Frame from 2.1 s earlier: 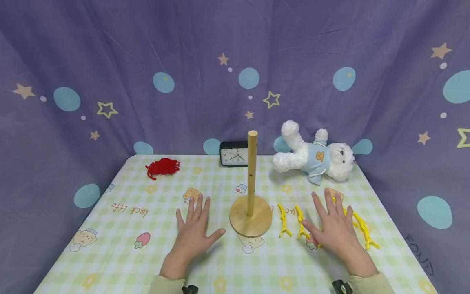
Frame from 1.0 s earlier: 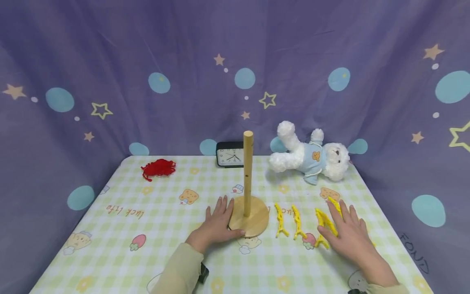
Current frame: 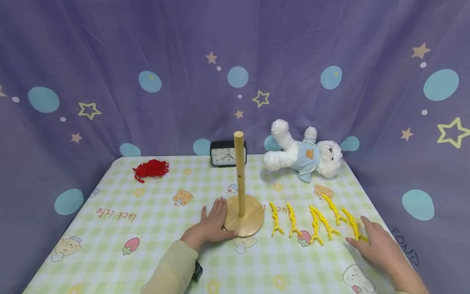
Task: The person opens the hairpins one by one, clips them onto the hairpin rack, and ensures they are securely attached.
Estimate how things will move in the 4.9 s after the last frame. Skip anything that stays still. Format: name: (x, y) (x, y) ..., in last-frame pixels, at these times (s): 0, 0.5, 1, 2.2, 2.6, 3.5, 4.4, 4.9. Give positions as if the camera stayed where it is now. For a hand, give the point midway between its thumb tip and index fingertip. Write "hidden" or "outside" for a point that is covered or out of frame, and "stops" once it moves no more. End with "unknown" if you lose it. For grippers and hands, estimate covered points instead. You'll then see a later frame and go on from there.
yellow hairpin: (353, 225) (353, 225) (353, 225) (327, 208) (305, 209) (275, 206) (250, 204) (243, 204)
right hand: (349, 227) (350, 244) (349, 242) (333, 215) (308, 212) (281, 207) (256, 205) (250, 206)

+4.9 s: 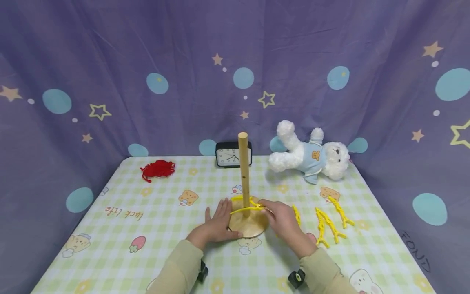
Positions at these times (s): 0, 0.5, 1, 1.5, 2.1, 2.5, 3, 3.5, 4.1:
yellow hairpin: (340, 211) (340, 211) (340, 211) (340, 211) (340, 211) (340, 211) (338, 209) (335, 202) (312, 195)
right hand: (254, 207) (258, 206) (279, 208) (313, 211) (339, 218) (338, 223) (338, 223) (335, 215) (312, 202)

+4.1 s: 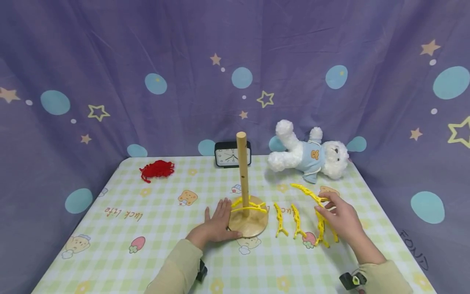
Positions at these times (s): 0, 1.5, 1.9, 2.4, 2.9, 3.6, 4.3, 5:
yellow hairpin: (311, 194) (255, 202) (253, 201) (248, 201) stops
right hand: (311, 201) (264, 204) (257, 202) (253, 203) (251, 203) (250, 204) (260, 204) (301, 214)

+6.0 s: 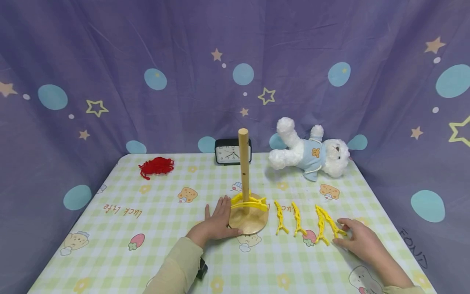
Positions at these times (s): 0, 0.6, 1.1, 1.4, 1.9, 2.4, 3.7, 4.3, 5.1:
yellow hairpin: (330, 220) (330, 220) (330, 220) (330, 221) (330, 220) (331, 212) (296, 194) (278, 195) (254, 195)
right hand: (329, 232) (329, 237) (328, 236) (329, 236) (330, 234) (330, 224) (301, 200) (282, 199) (260, 196)

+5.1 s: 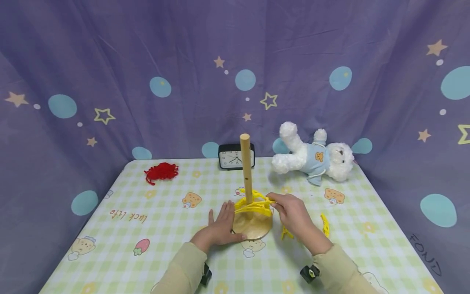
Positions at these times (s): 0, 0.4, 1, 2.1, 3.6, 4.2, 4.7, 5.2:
right hand: (263, 200) (257, 201) (257, 204) (296, 215) (317, 244) (317, 246) (318, 244) (319, 234)

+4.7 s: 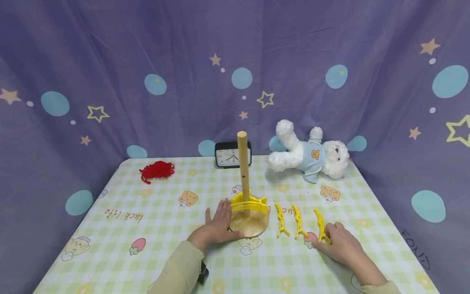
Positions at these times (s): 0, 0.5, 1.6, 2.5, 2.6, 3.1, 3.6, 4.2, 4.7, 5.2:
yellow hairpin: (321, 225) (320, 219) (296, 202) (269, 197) (264, 196) (252, 195) stops
right hand: (314, 241) (315, 231) (298, 208) (275, 201) (272, 200) (259, 196) (253, 197) (253, 199) (254, 201) (271, 200)

